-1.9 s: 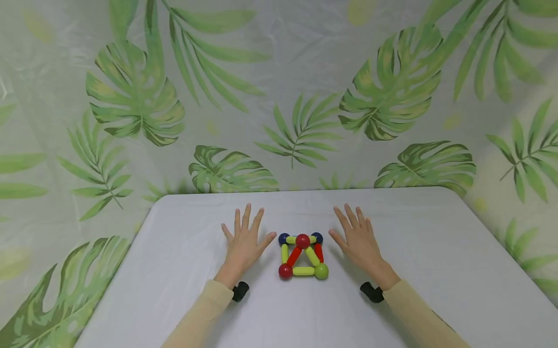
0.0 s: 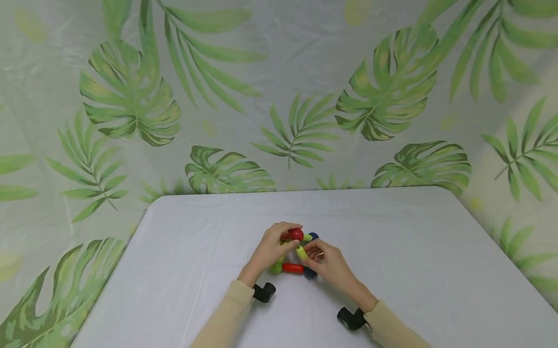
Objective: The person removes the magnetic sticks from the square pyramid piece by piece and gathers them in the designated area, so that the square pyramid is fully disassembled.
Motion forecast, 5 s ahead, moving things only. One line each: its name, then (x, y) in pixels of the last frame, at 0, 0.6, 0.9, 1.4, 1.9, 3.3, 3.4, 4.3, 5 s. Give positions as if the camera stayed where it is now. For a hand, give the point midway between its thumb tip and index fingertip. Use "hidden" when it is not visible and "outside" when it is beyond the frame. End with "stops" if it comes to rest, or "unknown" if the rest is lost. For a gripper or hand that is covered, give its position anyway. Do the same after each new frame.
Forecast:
red magnetic ball: (296, 235) (299, 238) (296, 237) (299, 246) (282, 218) (288, 214) stops
red magnetic ball: hidden (308, 236) (308, 240) (312, 248) stops
green magnetic ball: (276, 267) (282, 249) (285, 240) (285, 245) (280, 244) stops
dark blue magnetic ball: (310, 273) (279, 270) (277, 274) (275, 279) (284, 276) stops
dark blue magnetic ball: (313, 237) (314, 270) (311, 276) (312, 284) (321, 278) stops
yellow magnetic stick: hidden hidden hidden hidden (290, 245) (286, 241) (287, 240) (254, 216) (253, 216)
yellow magnetic stick: (302, 253) (285, 255) (282, 260) (282, 267) (286, 262) stops
yellow magnetic stick: (307, 238) (307, 251) (304, 258) (304, 270) (310, 266) stops
red magnetic stick: (293, 269) hidden hidden hidden (282, 259) stops
light blue magnetic stick: hidden (297, 269) (295, 274) (293, 281) (303, 278) stops
left hand: (305, 233) (308, 237) (306, 238) (308, 245) (289, 218) (294, 240) (296, 239) (262, 215) (296, 256)
right hand: (308, 252) (310, 252) (309, 257) (308, 247) (313, 246) (314, 240) stops

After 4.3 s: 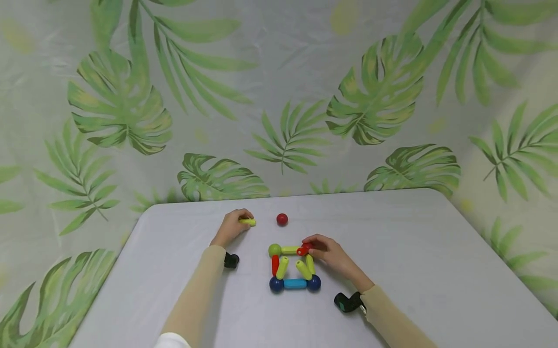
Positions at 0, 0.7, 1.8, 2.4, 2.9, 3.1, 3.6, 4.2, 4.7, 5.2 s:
yellow magnetic stick: (282, 268) (282, 265) (271, 264) (246, 231) (248, 227) stops
red magnetic stick: (302, 251) (301, 251) (301, 251) (300, 252) (300, 251) (300, 251) (291, 252) (246, 232) stops
left hand: (256, 221) (291, 262) (278, 263) (250, 227) (251, 222) (279, 230) (289, 247) (244, 230) (273, 242) (284, 252)

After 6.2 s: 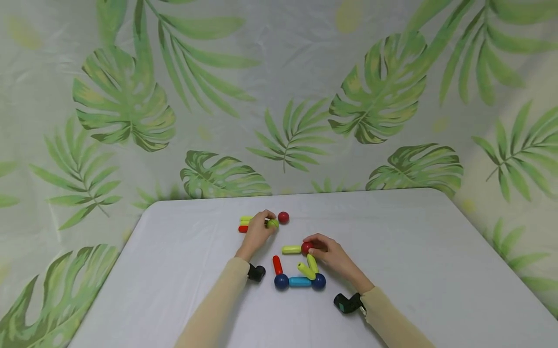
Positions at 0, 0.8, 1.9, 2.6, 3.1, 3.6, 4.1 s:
green magnetic ball: (273, 224) (300, 232) stops
yellow magnetic stick: (307, 272) (305, 270) (247, 234) stops
yellow magnetic stick: (291, 249) (291, 249) (291, 249) (291, 250) (285, 249) (246, 240) (246, 240)
left hand: (279, 222) (308, 268) (247, 233) (290, 249) (282, 247) (246, 239) (274, 253)

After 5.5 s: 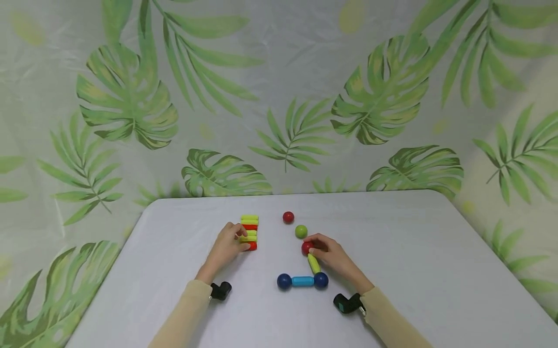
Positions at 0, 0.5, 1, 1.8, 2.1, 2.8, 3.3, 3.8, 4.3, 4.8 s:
red magnetic ball: (308, 248) (307, 248) (308, 249) (308, 248) (308, 248) (313, 250) (318, 259) stops
dark blue magnetic ball: (284, 281) (282, 279) (279, 228) stops
dark blue magnetic ball: (321, 280) (321, 280) (321, 280) (321, 280) (321, 280) (298, 280) (285, 269) (281, 262) (282, 239) (289, 242)
light blue magnetic stick: (303, 281) (303, 281) (303, 281) (304, 282) (298, 277) (247, 251) stops
yellow magnetic stick: (314, 263) (314, 263) (314, 263) (314, 263) (314, 263) (307, 264) (302, 265) stops
left hand: (255, 243) (293, 282) (287, 226) (311, 281) (305, 275) (250, 250) (292, 267) (291, 265) (289, 238) (302, 255)
right hand: (310, 245) (310, 244) (310, 244) (310, 244) (310, 243) (317, 247) (318, 254) stops

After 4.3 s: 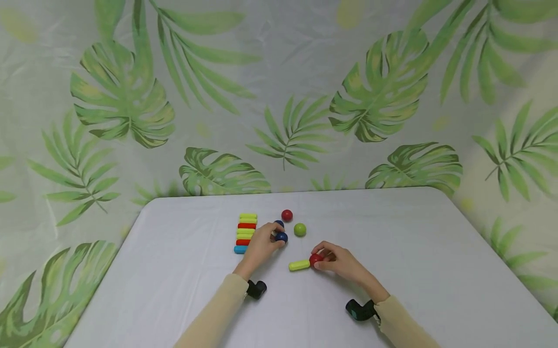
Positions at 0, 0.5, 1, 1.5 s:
yellow magnetic stick: (299, 265) (300, 264) (295, 260) (258, 256)
left hand: (288, 237) (301, 254) (302, 261) (264, 256)

